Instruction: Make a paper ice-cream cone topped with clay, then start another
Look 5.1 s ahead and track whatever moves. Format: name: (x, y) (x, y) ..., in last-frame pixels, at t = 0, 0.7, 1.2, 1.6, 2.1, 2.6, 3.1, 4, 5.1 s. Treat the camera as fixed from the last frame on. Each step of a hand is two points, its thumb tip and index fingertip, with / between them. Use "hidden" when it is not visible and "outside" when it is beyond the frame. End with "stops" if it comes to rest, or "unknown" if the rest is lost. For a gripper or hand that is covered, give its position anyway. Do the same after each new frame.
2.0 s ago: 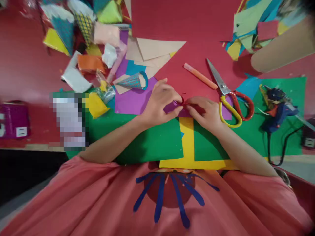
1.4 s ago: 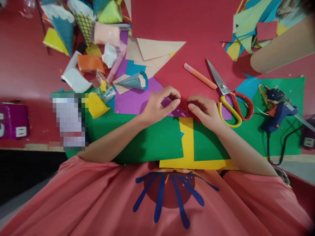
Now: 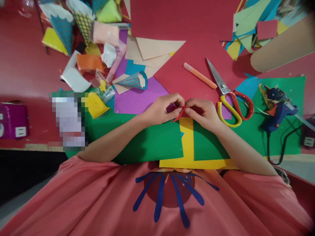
red clay piece: (182, 111) (184, 111) (185, 109) (184, 109) (185, 106) (183, 103) stops
left hand: (180, 109)/(180, 109) (184, 105)/(181, 107) (185, 108)/(183, 108) (184, 110)/(181, 110) (185, 107)/(182, 109) (187, 115)/(187, 96) (188, 116)/(186, 100) (181, 100)/(186, 90) (176, 100)/(179, 102)
right hand: (183, 109)/(185, 113) (188, 107)/(186, 110) (186, 106)/(186, 110) (185, 109)/(185, 112) (186, 104)/(185, 108) (189, 103)/(188, 103) (188, 105)/(188, 106) (192, 101)/(188, 99) (187, 104)/(183, 103)

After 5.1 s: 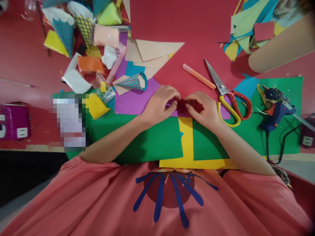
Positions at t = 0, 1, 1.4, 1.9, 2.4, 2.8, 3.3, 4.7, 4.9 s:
right hand: (186, 104)/(182, 103) (189, 104)/(186, 101) (186, 105)/(184, 102) (188, 106)/(183, 101) (187, 108)/(183, 100) (190, 107)/(183, 101) (191, 101)/(186, 101) (185, 102)/(187, 97) (186, 102)/(185, 103)

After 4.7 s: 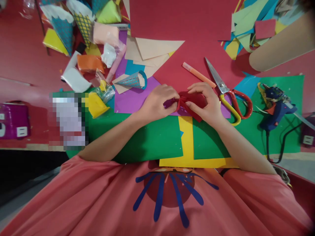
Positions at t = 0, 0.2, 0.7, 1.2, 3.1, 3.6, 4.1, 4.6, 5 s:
blue paper cone with red grid: (133, 81) (133, 81) (133, 81) (133, 81) (171, 92) (169, 89) (168, 91) (170, 92) (171, 91)
dark blue hot glue gun: (277, 103) (277, 103) (277, 103) (277, 103) (286, 85) (216, 75) (208, 87) stops
left hand: (177, 102)/(177, 104) (178, 103)/(176, 103) (179, 105)/(180, 99) (139, 95)/(138, 58) (182, 104)/(178, 95) (176, 102)/(177, 86) (174, 99)/(170, 83) (180, 102)/(170, 84) (180, 103)/(173, 85)
right hand: (185, 101)/(187, 96) (186, 101)/(185, 101) (185, 103)/(183, 103) (188, 99)/(188, 99) (258, 99)/(249, 101) (211, 89)/(205, 89) (197, 98)/(197, 104) (195, 98)/(198, 105) (195, 97)/(200, 105)

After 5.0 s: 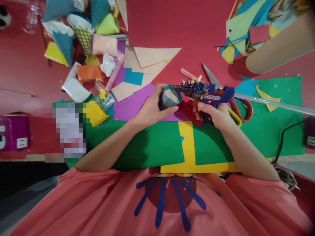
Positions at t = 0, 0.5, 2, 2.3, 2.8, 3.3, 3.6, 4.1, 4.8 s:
left hand: (179, 109)/(172, 91) (179, 106)/(175, 93) (170, 89)/(171, 91) (166, 87)/(173, 92) (169, 91)/(172, 97) (168, 89)/(174, 92) (165, 86)/(170, 100) (162, 83)/(169, 95) (159, 84)/(163, 102)

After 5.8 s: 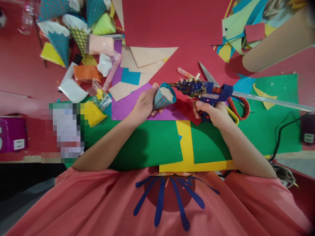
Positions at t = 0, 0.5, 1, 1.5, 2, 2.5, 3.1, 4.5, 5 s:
blue paper cone with red grid: (164, 96) (163, 97) (164, 96) (163, 90) (167, 92) (167, 90) (165, 90) (161, 86) (155, 78)
dark blue hot glue gun: (202, 92) (202, 92) (203, 92) (205, 90) (203, 90) (203, 90) (205, 89) (206, 87) (293, 90)
left hand: (160, 81)/(162, 105) (161, 87)/(164, 104) (160, 83)/(162, 101) (153, 80)/(159, 96) (160, 87)/(166, 96) (163, 89)/(164, 92) (167, 96)/(162, 87) (168, 95)/(155, 76) (162, 89)/(153, 70)
right hand: (192, 102)/(199, 109) (192, 102)/(197, 109) (193, 102)/(194, 107) (193, 98)/(197, 107) (192, 99)/(195, 107) (192, 99)/(197, 106) (193, 97)/(200, 107) (194, 95)/(197, 102) (280, 92)/(284, 96)

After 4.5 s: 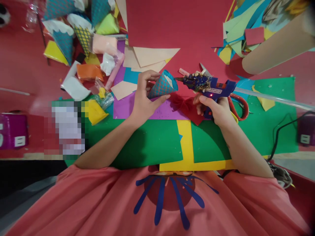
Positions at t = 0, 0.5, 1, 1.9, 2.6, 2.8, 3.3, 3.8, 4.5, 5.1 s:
red clay piece: (183, 105) (183, 105) (183, 105) (182, 101) (182, 100) (182, 99) (182, 100) (184, 99) (189, 100) (187, 104)
blue paper cone with red grid: (163, 85) (157, 78) (160, 80) (163, 84) (154, 80) (154, 80) (151, 76) (165, 93) (172, 100) (171, 102)
dark blue hot glue gun: (208, 87) (290, 91) (273, 105) stops
left hand: (170, 95)/(157, 76) (164, 89)/(155, 70) (167, 89)/(158, 77) (166, 94)/(163, 82) (76, 116)/(47, 96) (91, 106)/(72, 83) (160, 89)/(148, 68) (163, 101)/(163, 85) (169, 110)/(169, 94) (168, 110)/(169, 95)
right hand: (195, 95)/(197, 102) (278, 94)/(282, 98) unknown

